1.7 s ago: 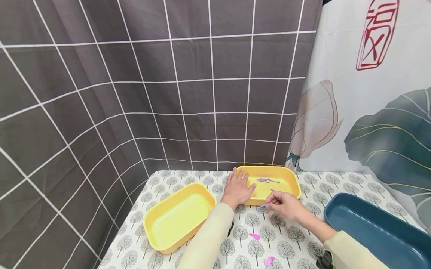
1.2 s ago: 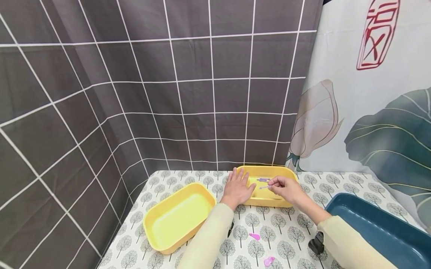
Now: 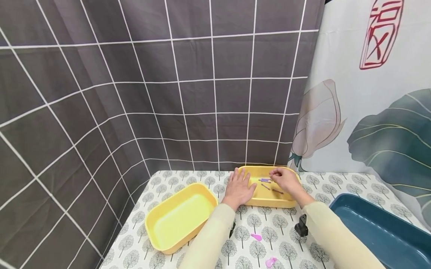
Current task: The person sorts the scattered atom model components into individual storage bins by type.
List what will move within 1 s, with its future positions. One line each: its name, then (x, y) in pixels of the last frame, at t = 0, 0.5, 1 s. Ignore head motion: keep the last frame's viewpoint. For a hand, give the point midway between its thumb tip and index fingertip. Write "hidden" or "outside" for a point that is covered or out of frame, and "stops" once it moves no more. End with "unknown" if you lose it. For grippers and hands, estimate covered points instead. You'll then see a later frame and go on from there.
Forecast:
right hand: (274, 177) (291, 179) (318, 185)

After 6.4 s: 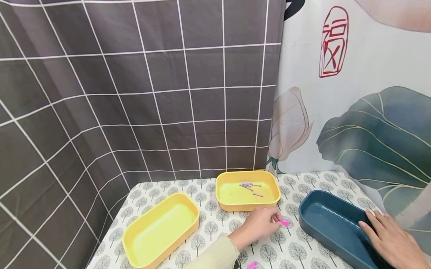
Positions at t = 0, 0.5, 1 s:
bright pink teardrop model piece: (285, 223) (300, 214) (313, 209)
left hand: (285, 225) (303, 216) (316, 210)

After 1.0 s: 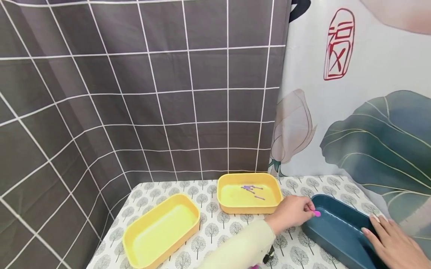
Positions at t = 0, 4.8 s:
bright pink teardrop model piece: (316, 213) (332, 224)
left hand: (319, 215) outside

